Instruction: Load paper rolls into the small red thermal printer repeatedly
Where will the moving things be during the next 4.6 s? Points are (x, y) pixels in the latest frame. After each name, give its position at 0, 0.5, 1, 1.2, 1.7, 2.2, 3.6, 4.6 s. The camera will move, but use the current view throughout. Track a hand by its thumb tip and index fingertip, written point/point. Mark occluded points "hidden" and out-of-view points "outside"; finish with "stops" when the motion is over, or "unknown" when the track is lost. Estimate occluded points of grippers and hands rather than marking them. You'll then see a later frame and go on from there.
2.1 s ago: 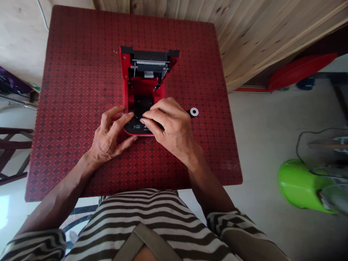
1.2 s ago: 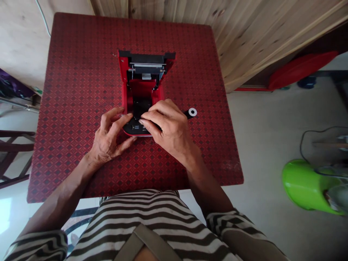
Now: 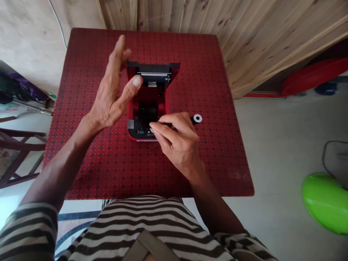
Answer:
small red thermal printer with black hinged lid: (150, 103) (150, 111) (151, 111) (152, 112) (151, 113) (151, 113) (150, 105) (150, 104)
left hand: (139, 84)/(133, 43) (142, 141)/(145, 114) (147, 148)/(147, 116) (146, 149)/(142, 114) (137, 141)/(134, 123) (135, 141)/(133, 126) (143, 147)/(128, 105) (145, 143)/(132, 109)
right hand: (155, 127)/(149, 128) (160, 129)/(149, 127) (163, 134)/(156, 127) (182, 138)/(178, 129) (152, 145)/(164, 124) (152, 142)/(161, 126) (166, 105)/(155, 106) (148, 110)/(144, 112)

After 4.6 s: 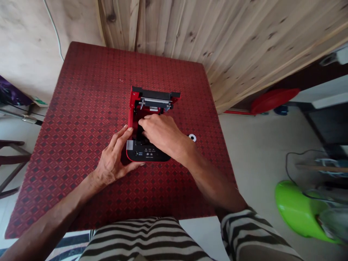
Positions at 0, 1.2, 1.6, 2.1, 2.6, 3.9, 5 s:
small red thermal printer with black hinged lid: (151, 125) (148, 125) (149, 124) (150, 127) (151, 125) (153, 125) (153, 132)
black paper roll with white end: (144, 130) (188, 115) stops
black paper roll with white end: (191, 138) (191, 138) (190, 136) (160, 128) (147, 128) (150, 132) hidden
left hand: (143, 162)/(132, 128) (141, 160)/(129, 126) (143, 162)/(130, 127) (145, 163)/(131, 128) (145, 164)/(129, 126) (134, 104)/(138, 81) (143, 170)/(146, 136)
right hand: (146, 127)/(142, 128) (189, 123)/(194, 112) (183, 141)/(185, 133) (164, 136)/(158, 127) (149, 128)/(145, 131) (145, 145)/(143, 142) (151, 154)/(147, 148)

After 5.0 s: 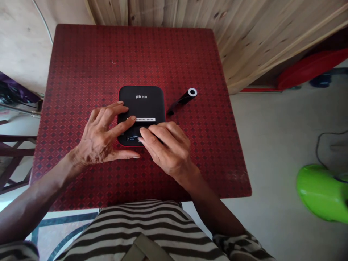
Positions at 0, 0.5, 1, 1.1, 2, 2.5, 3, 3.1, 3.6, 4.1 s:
small red thermal printer with black hinged lid: (142, 115) (143, 116) (143, 116) (142, 116) (140, 110) (141, 111) (139, 110) (138, 109) stops
black paper roll with white end: hidden hidden hidden hidden (141, 115) (138, 116) (149, 114) (181, 121) (172, 149) (173, 151)
left hand: (137, 156)/(137, 121) (128, 149)/(121, 129) stops
right hand: (143, 139)/(138, 133) (167, 146)/(163, 119) (163, 149)/(157, 119) (162, 149)/(157, 119) (170, 141)/(166, 116) (137, 110)/(134, 117) (152, 117)/(147, 115) (174, 127)/(171, 116) (170, 154)/(169, 143) (188, 104)/(196, 88)

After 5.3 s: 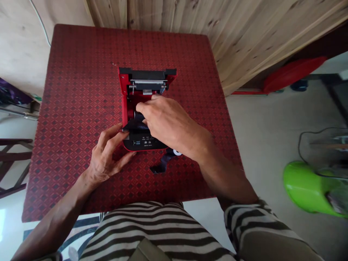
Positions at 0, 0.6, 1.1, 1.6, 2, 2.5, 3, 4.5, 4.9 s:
small red thermal printer with black hinged lid: (146, 110) (146, 110) (145, 111) (147, 117) (146, 119) (147, 119) (146, 121) (147, 110) (142, 111)
black paper roll with white end: (142, 116) (142, 115) (145, 119) hidden hidden hidden hidden (143, 115) (205, 100)
left hand: (133, 151)/(128, 131) (133, 150)/(128, 131) (114, 102)/(101, 59) (143, 137)/(146, 110) (146, 163)/(149, 122) (137, 157)/(126, 129) (132, 152)/(127, 136) (134, 150)/(130, 134) (133, 148)/(130, 133)
right hand: (147, 114)/(137, 115) (148, 112)/(139, 117) (151, 129)/(143, 135) (156, 138)/(144, 137) (155, 139)/(145, 136) (186, 124)/(177, 122) (168, 125)/(160, 126) (142, 116)/(138, 114) (197, 107)/(203, 99)

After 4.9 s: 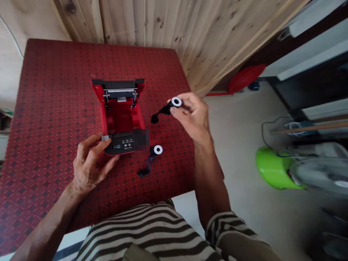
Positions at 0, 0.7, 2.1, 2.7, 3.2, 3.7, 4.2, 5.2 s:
small red thermal printer with black hinged lid: (122, 117) (121, 114) (129, 116) (124, 118) (126, 123) (125, 125) (126, 125) (124, 120)
black paper roll with white end: (173, 104) (166, 117) stops
black paper roll with white end: (157, 150) (157, 150) (127, 122) (124, 126) hidden hidden hidden (125, 125)
left hand: (117, 154)/(111, 139) (118, 155)/(111, 138) (118, 156)/(112, 142) (100, 110)/(84, 71) (121, 149)/(121, 122) (128, 165)/(125, 128) (115, 159)/(107, 142) (119, 156)/(107, 142)
right hand: (169, 111)/(173, 104) (167, 154)/(166, 141) (124, 120)/(122, 124) (125, 135)/(125, 140) (131, 140)/(126, 141) (132, 143)/(127, 141) (153, 143)/(149, 129) (152, 149)/(146, 129)

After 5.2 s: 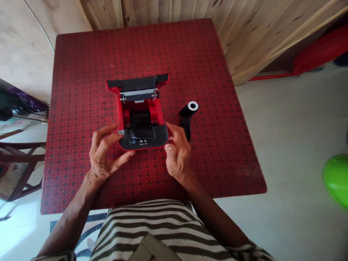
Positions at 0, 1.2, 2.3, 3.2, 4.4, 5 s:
small red thermal printer with black hinged lid: (140, 113) (139, 108) (135, 108) (141, 108) (141, 117) (140, 117)
black paper roll with white end: (190, 109) (190, 109) (190, 109) (138, 114) hidden hidden
black paper roll with white end: (140, 119) (166, 165) (163, 161) stops
left hand: (134, 150)/(122, 136) (133, 150)/(122, 135) (132, 149)/(121, 134) (132, 150)/(123, 135) (135, 153)/(135, 122) (140, 156)/(136, 123)
right hand: (170, 148)/(164, 123) (171, 171)/(165, 160) (184, 115)/(186, 105) (140, 112)/(132, 115) (144, 134)/(141, 140) (141, 132)/(142, 136)

